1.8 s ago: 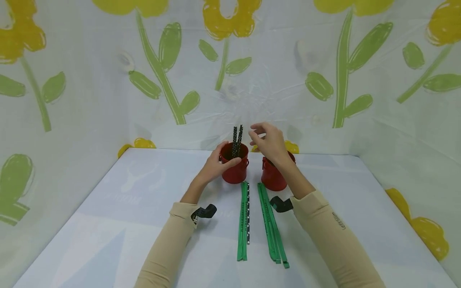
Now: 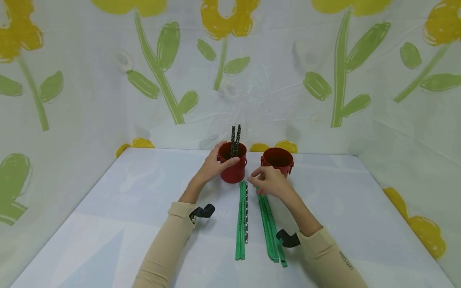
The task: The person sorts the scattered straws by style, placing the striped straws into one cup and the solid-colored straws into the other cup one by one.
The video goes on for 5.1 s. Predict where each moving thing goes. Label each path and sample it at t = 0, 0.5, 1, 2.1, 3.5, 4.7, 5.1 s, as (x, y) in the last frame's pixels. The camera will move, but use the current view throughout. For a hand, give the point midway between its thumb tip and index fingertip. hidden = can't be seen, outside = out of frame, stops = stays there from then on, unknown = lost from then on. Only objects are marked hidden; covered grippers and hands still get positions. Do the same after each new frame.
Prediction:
black-and-white patterned straw: (246, 213) (246, 213) (246, 213) (251, 214) (254, 215) (253, 202) (253, 186)
right hand: (248, 180) (246, 192) (245, 201) (246, 206) (244, 204) (245, 190) (249, 179)

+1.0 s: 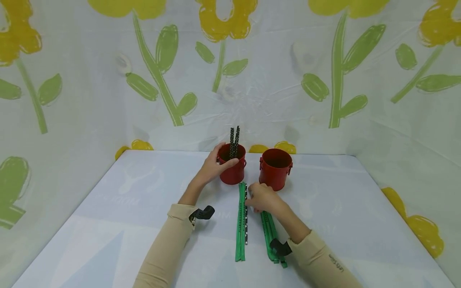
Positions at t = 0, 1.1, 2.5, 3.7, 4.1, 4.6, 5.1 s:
black-and-white patterned straw: (246, 214) (250, 215) (253, 215) (253, 203) (252, 186) (254, 168) (255, 136)
right hand: (244, 201) (245, 207) (244, 205) (245, 191) (249, 180) (253, 163) (252, 132)

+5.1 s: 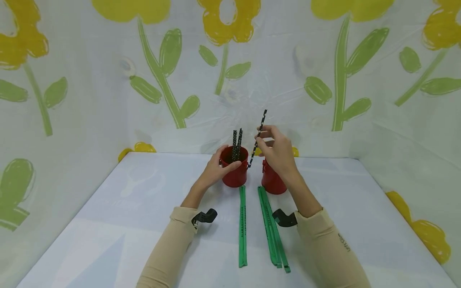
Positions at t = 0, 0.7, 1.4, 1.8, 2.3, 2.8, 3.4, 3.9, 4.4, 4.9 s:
black-and-white patterned straw: (258, 138) (246, 135) (239, 146) (239, 146) (239, 146) (239, 146) hidden hidden hidden hidden
left hand: (233, 154) (233, 154) (233, 154) (233, 154) (232, 154) (232, 154) (232, 153) (235, 152) (247, 168) (250, 190)
right hand: (255, 134) (244, 131) (245, 141) (246, 148) (247, 158) (255, 159) (274, 156) (274, 160) stops

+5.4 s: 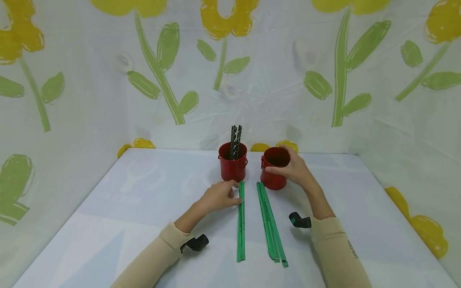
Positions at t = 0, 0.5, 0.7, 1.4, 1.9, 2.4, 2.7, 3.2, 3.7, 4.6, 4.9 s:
green wrapped straw: (240, 222) (240, 222) (237, 222) (225, 219) (225, 219) (229, 212) (230, 207) (242, 191) (254, 167) (267, 128) (274, 121)
left hand: (239, 196) (241, 201) (240, 200) (237, 201) (237, 202) (237, 196) (238, 192) (249, 173) (260, 153) (269, 116) (275, 109)

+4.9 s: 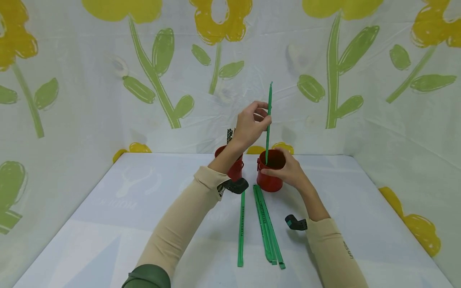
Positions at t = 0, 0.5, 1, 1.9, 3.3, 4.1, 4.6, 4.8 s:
green wrapped straw: (269, 124) (270, 132) (271, 145) stops
left hand: (269, 112) (271, 120) (267, 123) (257, 146) (247, 199) (246, 205) stops

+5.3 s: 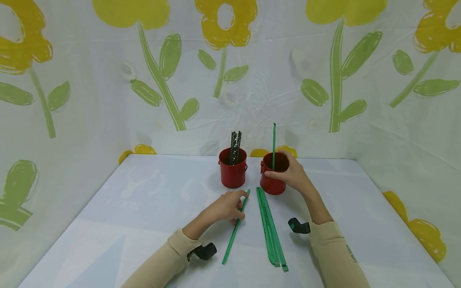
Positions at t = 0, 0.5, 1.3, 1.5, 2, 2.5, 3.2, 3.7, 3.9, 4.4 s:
green wrapped straw: (236, 226) (236, 227) (240, 215) (241, 213) (251, 195) (269, 168) (280, 130) (277, 137) (277, 145) (280, 148)
left hand: (246, 209) (246, 208) (249, 197) (250, 196) (256, 180) (270, 152) (279, 118) (275, 127) (275, 128) (270, 133)

